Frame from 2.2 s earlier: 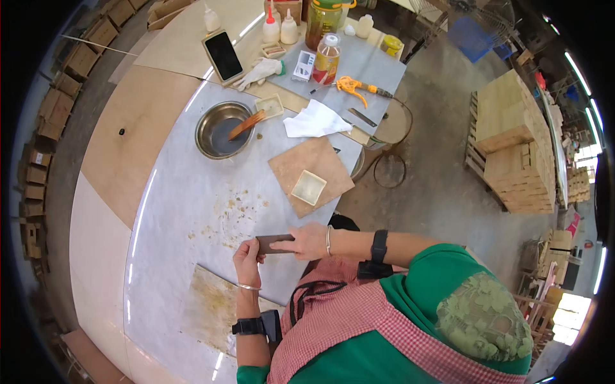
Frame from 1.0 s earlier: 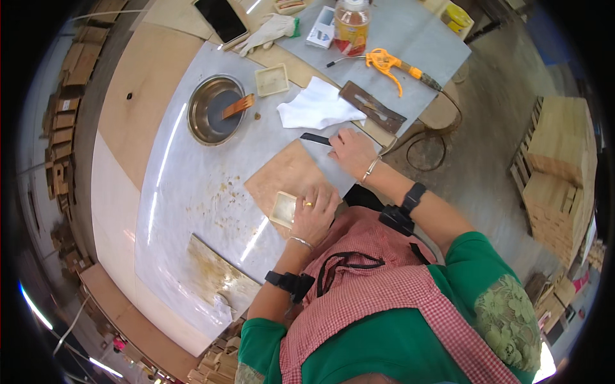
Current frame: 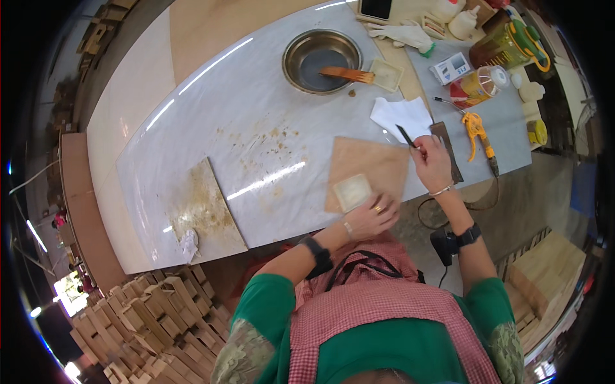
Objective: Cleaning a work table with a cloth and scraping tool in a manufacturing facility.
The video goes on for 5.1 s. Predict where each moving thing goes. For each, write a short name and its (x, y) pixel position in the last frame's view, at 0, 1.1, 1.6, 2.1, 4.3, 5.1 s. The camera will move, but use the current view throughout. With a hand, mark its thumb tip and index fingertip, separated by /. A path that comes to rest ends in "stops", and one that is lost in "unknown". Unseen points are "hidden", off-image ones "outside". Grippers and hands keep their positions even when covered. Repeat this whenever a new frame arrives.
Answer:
narrow black scraping blade: (407, 137) (316, 162) (285, 141) (291, 137) (221, 125) (233, 114)
square plywood board: (367, 176) (373, 157) stops
small cream square tray: (353, 192) (358, 172) stops
right hand: (411, 152)/(415, 146) (325, 163)/(331, 172) (292, 140)/(298, 149) (298, 138)/(304, 144) (235, 126)/(243, 125) (239, 120)/(246, 118)

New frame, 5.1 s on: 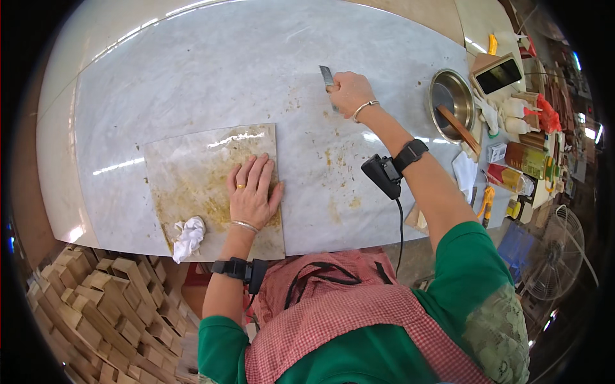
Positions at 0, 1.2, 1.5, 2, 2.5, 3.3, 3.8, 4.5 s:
narrow black scraping blade: (329, 84) (268, 106) (286, 104) (339, 108) (326, 131) (369, 161) (325, 210) (379, 166)
left hand: (278, 184)/(270, 161) (282, 183)/(272, 161) (283, 184)/(273, 161) (282, 183)/(274, 161) (278, 184)/(270, 161) (279, 181)/(271, 158) (234, 214)/(220, 194) (173, 231)/(174, 225)
right hand: (320, 91)/(325, 92) (281, 112)/(289, 110) (296, 112)/(303, 110) (339, 126)/(342, 124) (338, 132)/(337, 128) (360, 187)/(361, 187) (349, 207)/(351, 204) (377, 170)/(382, 170)

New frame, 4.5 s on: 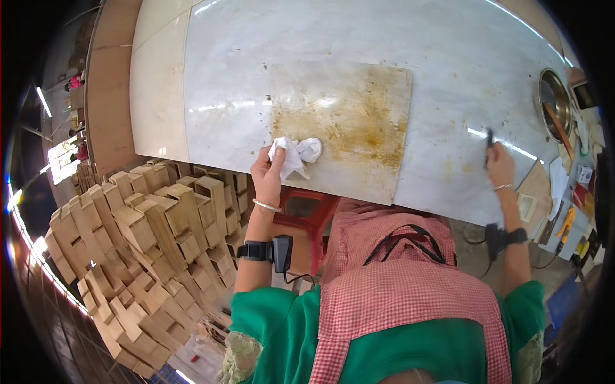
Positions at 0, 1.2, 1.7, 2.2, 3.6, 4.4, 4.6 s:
narrow black scraping blade: (488, 147) (510, 207) (504, 203) (486, 202) (505, 210) (504, 187) (501, 145)
larger crumpled white cloth: (287, 157) (506, 106) (468, 177) (438, 178) stops
smaller crumpled white cloth: (309, 149) (309, 149) (309, 149) (315, 147) (493, 83) (473, 103) (467, 109)
left hand: (285, 149)/(286, 145) (494, 159)/(505, 129) (461, 212)/(475, 187) (313, 149)/(304, 141) (473, 105)/(485, 80) (468, 156)/(480, 124) (455, 137)/(462, 103)
right hand: (486, 151)/(490, 152) (509, 210)/(512, 213) (504, 205)/(506, 208) (485, 202)/(489, 206) (505, 214)/(507, 216) (505, 186)/(507, 190) (502, 146)/(504, 154)

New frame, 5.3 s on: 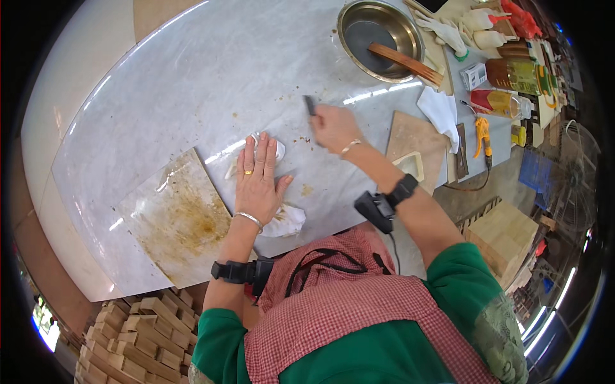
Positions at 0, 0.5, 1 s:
narrow black scraping blade: (311, 112) (347, 115) (314, 108)
right hand: (321, 121)/(327, 124) (336, 120)/(344, 124) (321, 107)/(328, 110)

